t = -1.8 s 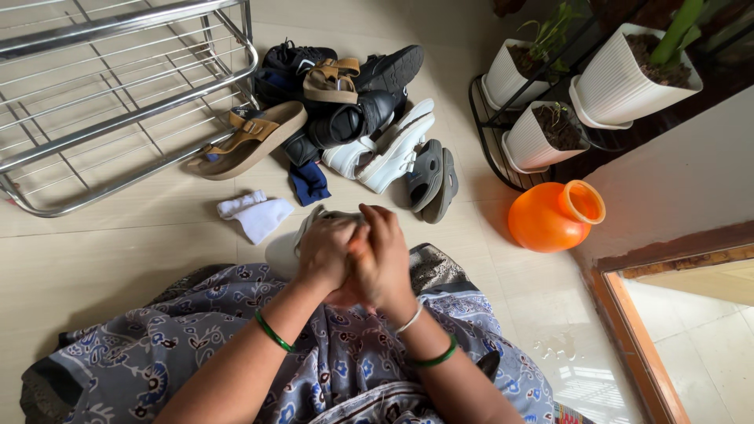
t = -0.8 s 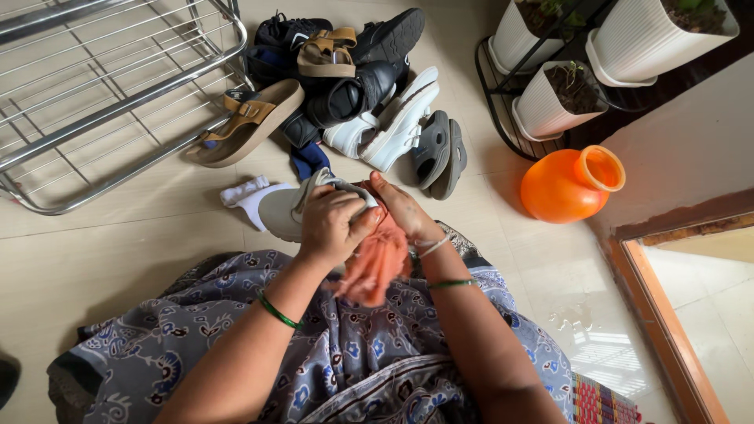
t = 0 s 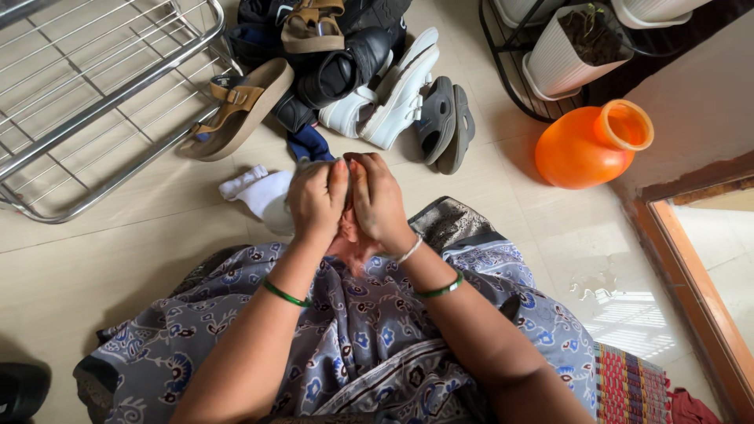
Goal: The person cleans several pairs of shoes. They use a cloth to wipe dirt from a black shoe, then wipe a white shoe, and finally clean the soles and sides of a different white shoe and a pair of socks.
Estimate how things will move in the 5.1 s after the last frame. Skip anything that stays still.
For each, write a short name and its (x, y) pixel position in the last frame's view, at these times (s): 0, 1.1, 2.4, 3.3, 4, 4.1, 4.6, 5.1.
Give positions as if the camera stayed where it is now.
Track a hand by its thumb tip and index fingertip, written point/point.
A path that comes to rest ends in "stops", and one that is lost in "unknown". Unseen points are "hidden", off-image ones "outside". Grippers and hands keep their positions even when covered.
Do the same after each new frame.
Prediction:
white velcro-strap shoe: (297, 198) (328, 188) (321, 175) (323, 180) (335, 187) (324, 179) stops
orange cloth: (351, 239) (344, 224) (349, 228) (356, 231) (360, 228) (355, 230) stops
left hand: (344, 161)/(343, 167) (321, 159)/(322, 179) (335, 168)/(303, 151) (338, 169)/(303, 152) (339, 168)/(301, 155) (339, 168)/(300, 154) (345, 184)/(305, 151) (346, 207)/(325, 153)
right hand: (358, 166)/(352, 159) (352, 171)/(340, 161) (356, 194)/(347, 182) (364, 199)/(364, 191) (379, 195)/(370, 184) (370, 198)/(362, 187) (369, 197)/(363, 186) (353, 196)/(346, 180)

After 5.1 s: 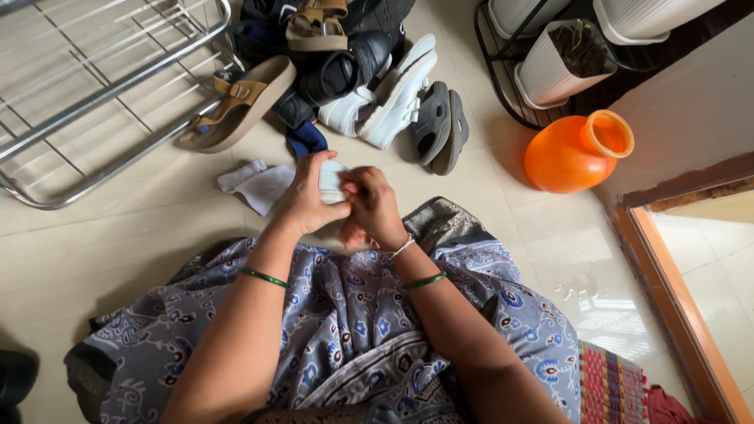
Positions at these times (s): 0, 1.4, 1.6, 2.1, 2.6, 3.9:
white velcro-strap shoe: (332, 183) (334, 173) (335, 175) (346, 189) (328, 175) (351, 161)
orange cloth: (355, 230) (353, 220) (358, 211) (366, 211) (344, 185) (397, 186)
left hand: (348, 208)/(330, 154) (353, 211)/(331, 153) (354, 201)/(331, 150) (342, 224)/(337, 159) (352, 197)/(315, 164) (319, 155)/(318, 164)
right hand: (356, 197)/(350, 181) (344, 189)/(338, 185) (365, 181)/(355, 176) (369, 170)/(359, 166) (345, 183)/(338, 174) (413, 151)/(413, 147)

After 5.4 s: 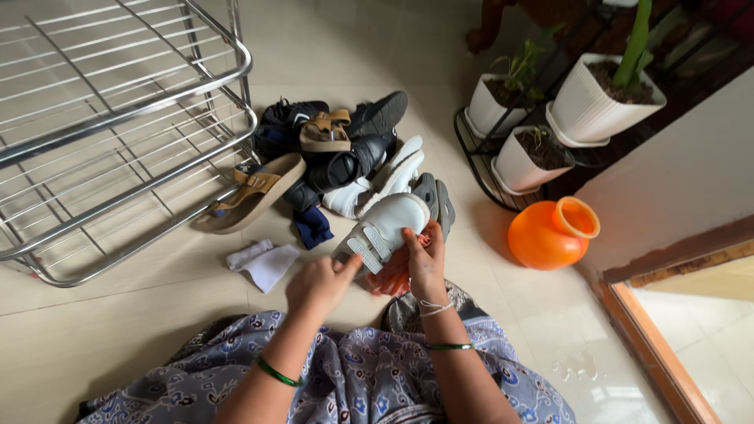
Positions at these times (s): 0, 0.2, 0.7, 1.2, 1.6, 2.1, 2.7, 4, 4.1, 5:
white velcro-strap shoe: (383, 231) (380, 224) (359, 230) (361, 232) (366, 236) (362, 233) (368, 242) (362, 232) (362, 232) (335, 231)
orange cloth: (392, 274) (387, 275) (406, 235) (377, 253) (395, 276) (395, 279) (383, 279) (371, 278) (369, 275) (350, 249)
left hand: (359, 257)/(336, 270) (370, 251)/(362, 246) (361, 252)/(354, 242) (362, 253)/(355, 244) (376, 257)/(366, 243) (363, 254)/(355, 241) (347, 252)/(347, 246) (360, 252)/(370, 254) (383, 265)/(370, 250) (347, 255)/(345, 256)
right hand: (405, 229)/(412, 220) (408, 228)/(417, 218) (368, 247)/(363, 224) (366, 251)/(369, 213) (418, 214)/(418, 190) (427, 210)/(425, 201) (412, 224)/(414, 206) (368, 254)/(395, 220) (373, 249)/(400, 222) (340, 265)/(359, 236)

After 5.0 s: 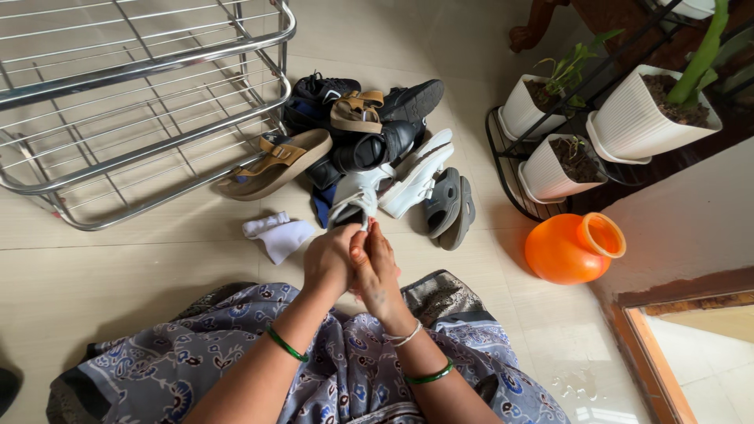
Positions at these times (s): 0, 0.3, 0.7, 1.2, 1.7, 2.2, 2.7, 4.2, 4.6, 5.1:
white velcro-strap shoe: hidden hidden hidden (333, 220) (312, 226) (308, 236) (342, 243) stops
orange cloth: (368, 230) (376, 300) (364, 300) (361, 235) (358, 280) (385, 265) (381, 270) (481, 272) stops
white sock: (279, 236) (279, 236) (279, 236) (279, 236) (279, 236) (279, 236) (272, 244) (399, 229) (383, 225) (375, 225)
left hand: (365, 235)/(362, 236) (383, 243)/(380, 239) (367, 238)/(365, 236) (346, 219)/(346, 222) (343, 225)/(338, 222) (354, 247)/(353, 241) (294, 268)/(290, 254) (379, 225)/(375, 221) (399, 235)/(382, 206) (376, 214)/(375, 201)
right hand: (357, 244)/(378, 218) (395, 224)/(399, 206) (369, 241)/(380, 219) (364, 246)/(356, 232) (370, 253)/(357, 247) (420, 233)/(417, 222) (388, 254)/(394, 244) (419, 223)/(427, 219) (394, 241)/(397, 223) (380, 256)/(386, 230)

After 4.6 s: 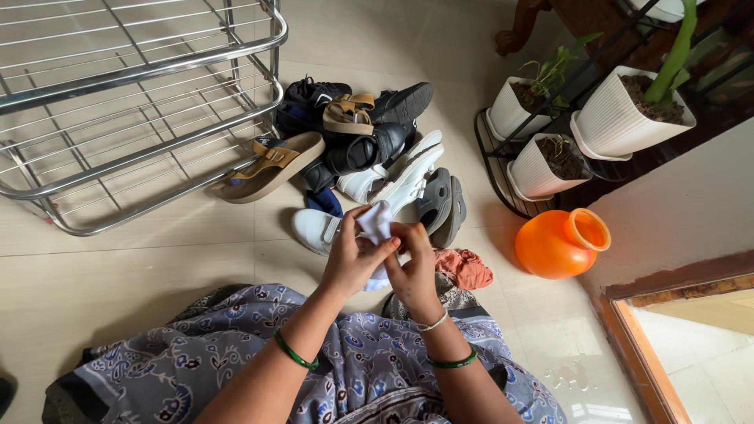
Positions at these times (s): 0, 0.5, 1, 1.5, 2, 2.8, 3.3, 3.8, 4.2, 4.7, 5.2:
white sock: (376, 230) (369, 229) (346, 230) (350, 226) (351, 231) (357, 258) (386, 251) (384, 261) (381, 262) (383, 247) (379, 261)
left hand: (392, 240)/(375, 211) (370, 219)/(368, 207) (311, 198)/(308, 191) (295, 197)/(294, 191) (283, 194)/(279, 186) (346, 220)/(339, 222) (387, 249)/(384, 235) (383, 245)/(391, 237) (384, 246)/(391, 240) (386, 247)/(382, 228) (378, 244)/(387, 231)
right hand: (387, 246)/(390, 227) (374, 260)/(380, 235) (378, 261)/(380, 254) (401, 252)/(403, 247) (408, 257)/(407, 251) (396, 270)/(401, 248) (404, 244)/(405, 238) (408, 246)/(407, 234) (404, 245)/(403, 240) (394, 247)/(398, 236) (401, 244)/(403, 235)

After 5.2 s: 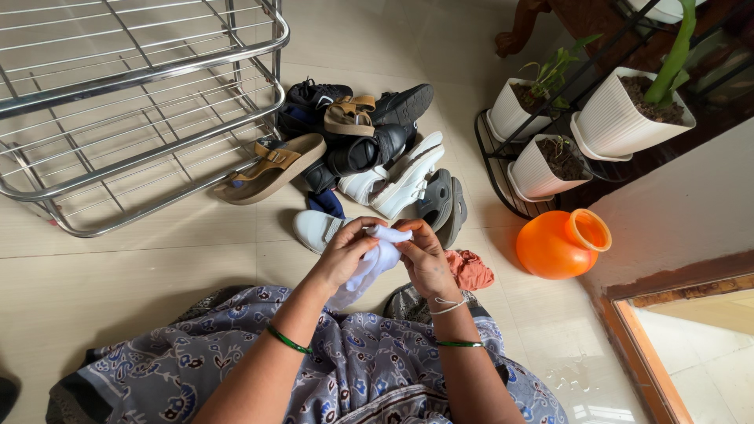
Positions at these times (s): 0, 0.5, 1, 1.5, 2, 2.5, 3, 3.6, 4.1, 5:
white sock: (377, 256) (377, 248) (376, 264) (379, 252) (378, 247) (377, 273) (375, 261) (385, 259) (380, 249) (378, 255)
left hand: (376, 240)/(385, 228) (383, 243)/(380, 232) (383, 241)/(379, 227) (378, 239)/(379, 228) (379, 243)/(378, 216) (374, 239)/(374, 221) (371, 231)/(373, 223) (378, 243)/(378, 229) (372, 240)/(365, 211) (373, 235)/(373, 225)

